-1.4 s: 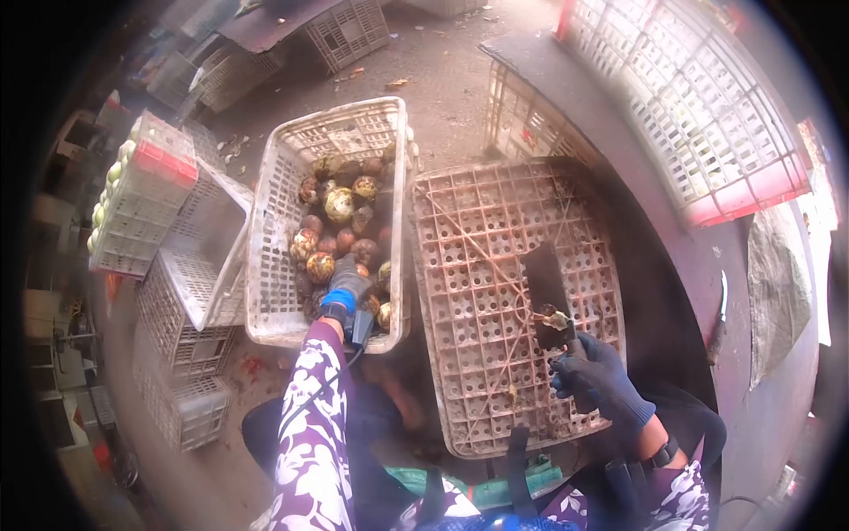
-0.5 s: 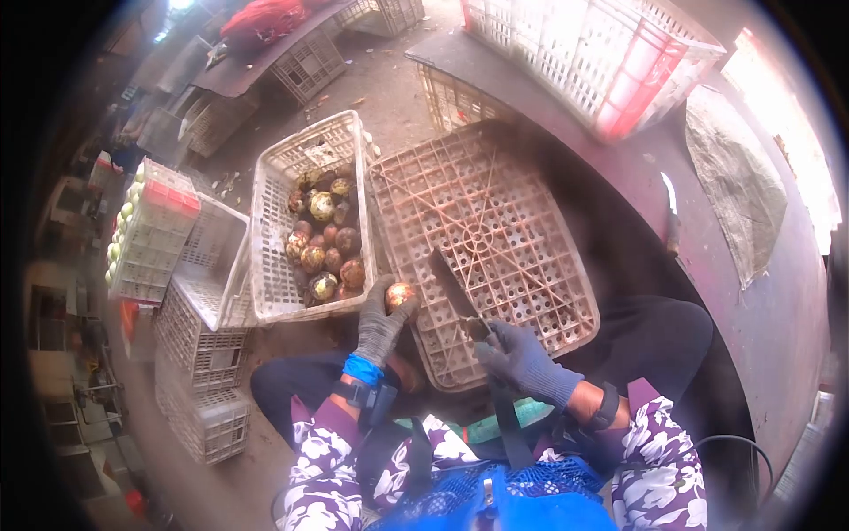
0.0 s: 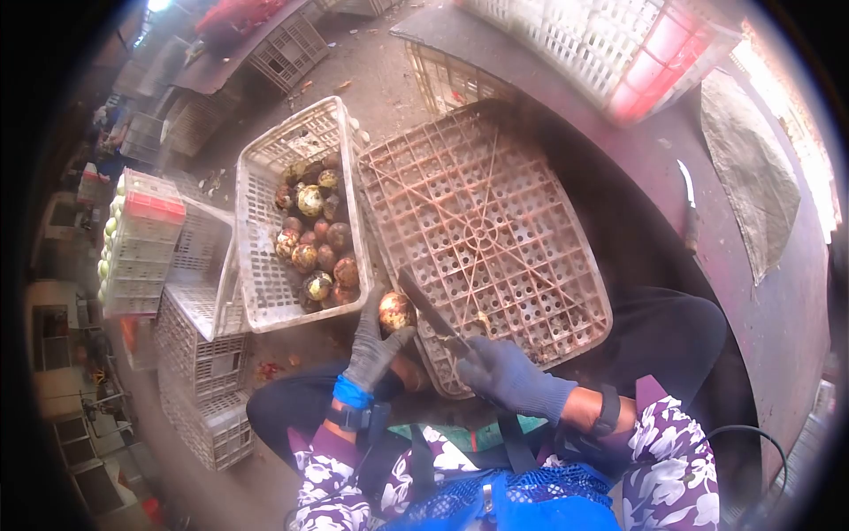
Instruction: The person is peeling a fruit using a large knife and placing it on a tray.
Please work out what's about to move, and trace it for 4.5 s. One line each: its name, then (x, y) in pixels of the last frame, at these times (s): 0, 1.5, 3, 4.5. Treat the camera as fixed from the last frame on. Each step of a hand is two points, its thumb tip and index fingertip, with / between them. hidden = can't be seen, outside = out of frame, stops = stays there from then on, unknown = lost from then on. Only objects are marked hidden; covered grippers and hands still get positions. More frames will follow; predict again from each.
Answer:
large cleaver knife: (432, 316) (408, 302) (422, 295) (419, 306)
right hand: (462, 373)/(471, 359) (434, 340)/(442, 331) (448, 354)/(459, 339) (452, 359)/(464, 349)

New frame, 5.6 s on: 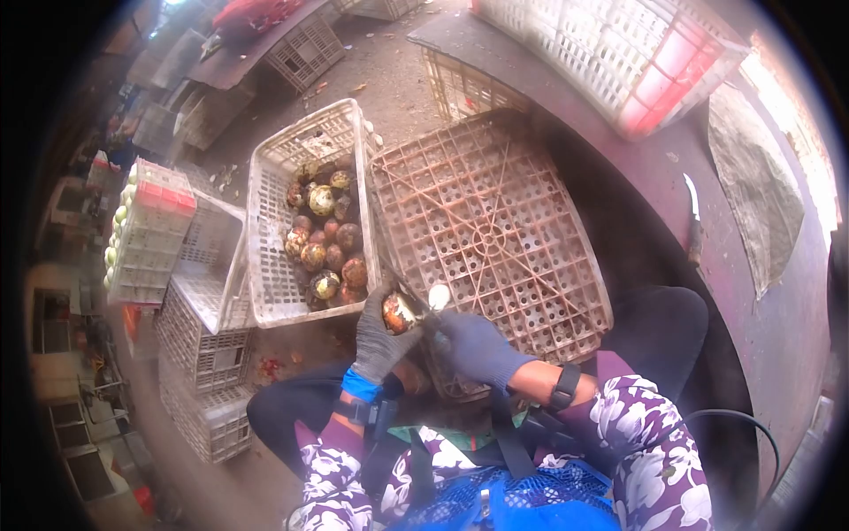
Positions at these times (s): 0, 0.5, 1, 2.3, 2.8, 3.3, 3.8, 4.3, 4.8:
large cleaver knife: (413, 299) (416, 275) (417, 299) (529, 248) (514, 234) (507, 235) (476, 279) (458, 342) (475, 287)
small reddish-brown fruit: (399, 312) (355, 295) (360, 285) (413, 193) (461, 160) stops
round brown fruit: (349, 238) (349, 238) (349, 238) (349, 238) (349, 238) (348, 235) (348, 233) (355, 258) (417, 284)
left hand: (424, 329)/(392, 287) (360, 323)/(336, 263) (356, 306)/(348, 251) (435, 197)/(402, 177) (426, 175)/(399, 147) (361, 228)/(342, 218) (356, 233)/(339, 219) (367, 277)/(340, 233) (432, 309)/(404, 259)
right hand: (440, 339)/(437, 326) (445, 334)/(447, 330) (461, 362)/(450, 345) (526, 307)/(519, 311) (518, 293)/(519, 301) (504, 295)/(506, 287) (494, 322)/(506, 308) (493, 380)/(497, 368) (496, 347)/(503, 340)

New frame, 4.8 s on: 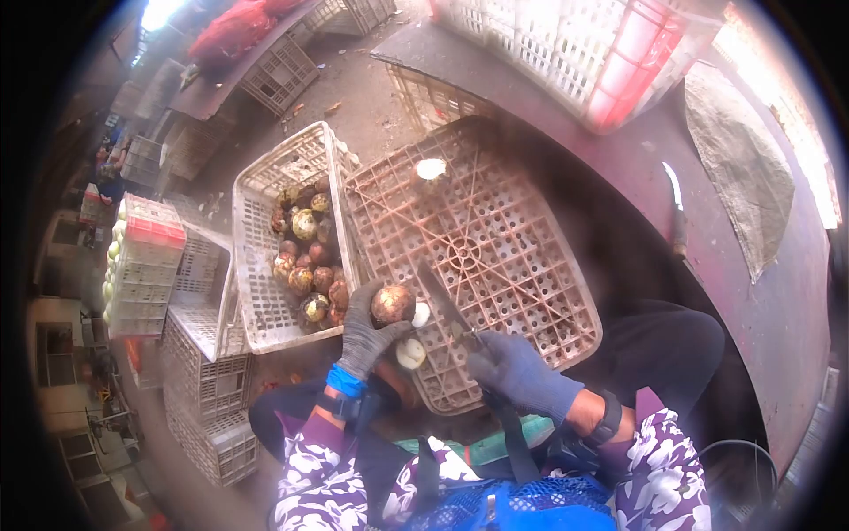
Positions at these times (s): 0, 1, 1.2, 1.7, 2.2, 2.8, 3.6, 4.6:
large cleaver knife: (446, 305) (401, 286) (397, 285) (398, 283) (413, 277) (408, 297) (403, 301) (392, 288)
round brown fruit: (393, 305) (391, 307) (396, 309) (372, 314) (346, 290) (377, 301) (377, 303) (384, 304)
left hand: (410, 328)/(379, 282) (409, 330)/(384, 286) (405, 331)/(381, 288) (400, 336)/(364, 289) (357, 316)/(335, 268) (399, 317)/(363, 270) (396, 322)/(365, 282) (396, 320)/(372, 280)
right hand: (470, 364)/(479, 355) (421, 330)/(435, 329) (419, 332)/(429, 327) (420, 331)/(431, 324) (424, 331)/(432, 331) (423, 349)/(433, 342) (430, 363)/(441, 349) (411, 331)/(427, 330)

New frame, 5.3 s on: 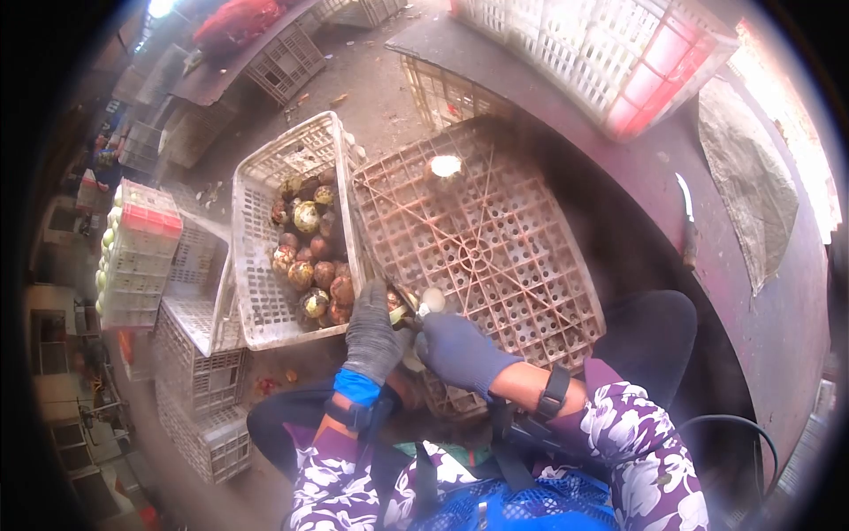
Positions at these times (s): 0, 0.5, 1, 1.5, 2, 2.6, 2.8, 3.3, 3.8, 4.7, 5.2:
large cleaver knife: (405, 301) (400, 299) (411, 257) (397, 286) (437, 260) (499, 240) (481, 247) (456, 281) (447, 299) (462, 293) (448, 279)
round brown fruit: (394, 309) (380, 311) (334, 292) (356, 283) (400, 270) (427, 185) (418, 196) stops
red-yellow mottled fruit: (301, 275) (301, 275) (301, 275) (301, 275) (301, 275) (301, 275) (301, 275) (299, 269) (298, 256) (421, 284) (423, 286)
left hand: (409, 326)/(378, 281) (410, 332)/(371, 282) (336, 319)/(326, 265) (337, 298)/(347, 273) (374, 268)/(394, 260) (444, 198)/(394, 161) (360, 209)/(340, 188) (315, 268)/(291, 260) (303, 253)/(289, 239) (437, 309)/(411, 261) (438, 309)/(412, 261)
right hand: (421, 342)/(427, 335) (425, 340)/(432, 332) (439, 341)/(430, 321) (434, 364)/(426, 346) (450, 347)/(444, 321) (500, 311)/(496, 305) (486, 316)/(485, 309) (465, 336)/(467, 327) (466, 351)/(478, 342) (484, 359)/(487, 350) (461, 336)/(470, 336)

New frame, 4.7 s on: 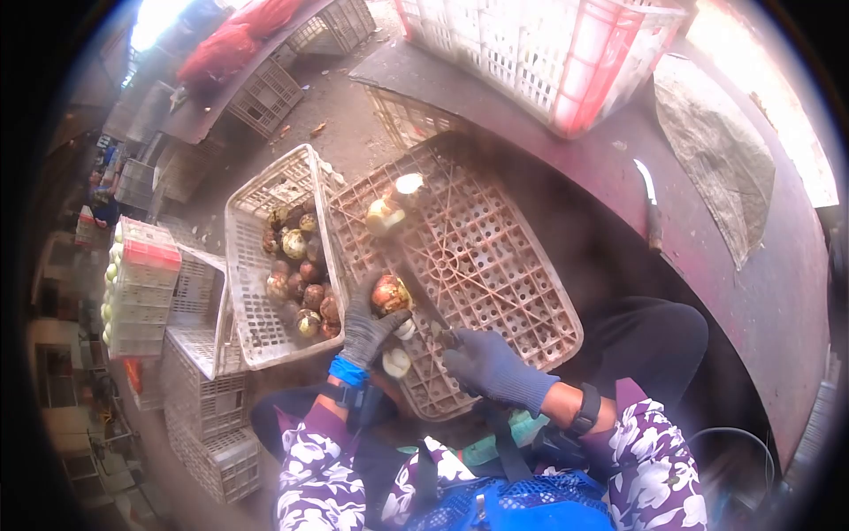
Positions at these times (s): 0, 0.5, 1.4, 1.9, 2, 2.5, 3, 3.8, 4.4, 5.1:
large cleaver knife: (422, 299) (410, 288) (402, 280) (418, 279) (423, 278) (417, 306) (428, 304) (418, 303) (415, 293) (405, 300)
red-yellow mottled fruit: (390, 295) (392, 297) (352, 290) (391, 282) (391, 280) (380, 293) (391, 301) (393, 301) (400, 303) (392, 308)
left hand: (407, 317)/(381, 275) (408, 317)/(381, 275) (346, 312)/(342, 268) (390, 307)/(371, 259) (389, 309)/(370, 255) (388, 298)/(361, 266) (404, 325)/(388, 277) (404, 320)/(380, 279) (411, 321)/(388, 282) (408, 331)/(380, 285)
right hand: (446, 357)/(452, 350) (424, 338)/(436, 338) (415, 324)/(423, 320) (429, 331)/(426, 337) (431, 332)/(430, 336) (437, 363)/(443, 359) (444, 358)/(450, 353) (436, 361)/(449, 353) (428, 340)/(441, 343) (420, 341)/(428, 330)

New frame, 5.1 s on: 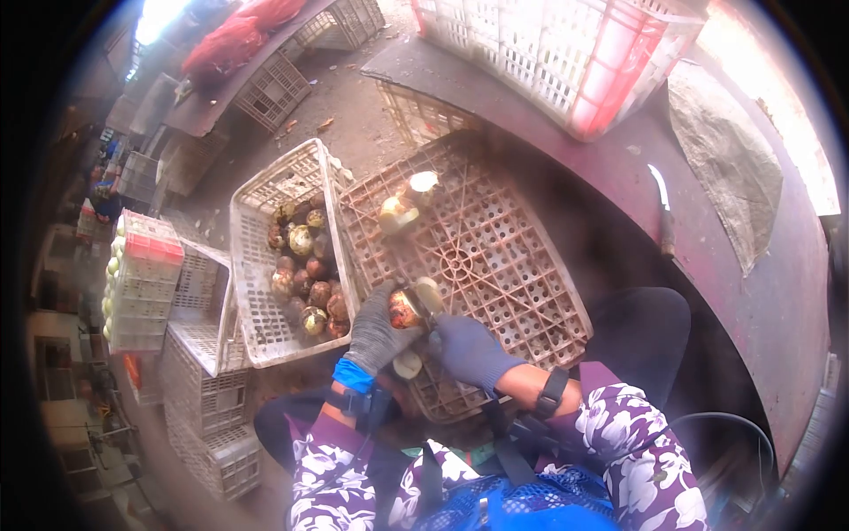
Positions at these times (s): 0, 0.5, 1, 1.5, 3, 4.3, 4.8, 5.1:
large cleaver knife: (419, 300) (419, 283) (391, 290) (414, 272) (452, 254) (451, 290) (437, 318) (433, 348)
red-yellow mottled fruit: (406, 308) (354, 296) (349, 297) (390, 298) (364, 210) stops
large scaly brown fruit: hidden hidden hidden hidden hidden (313, 294) (305, 320) (301, 327)
left hand: (421, 331)/(393, 284) (352, 313)/(347, 272) (343, 316)/(347, 267) (381, 307)/(394, 279) (298, 272)/(291, 265) (315, 294)/(316, 276) (278, 322)/(296, 292) (270, 331)/(284, 299)
right hand: (434, 342)/(441, 331) (431, 333)/(435, 326) (430, 351)/(428, 355) (437, 344)/(432, 333) (461, 312)/(466, 313) (476, 342)/(487, 331) (468, 358)/(473, 353) (468, 377)/(471, 366)

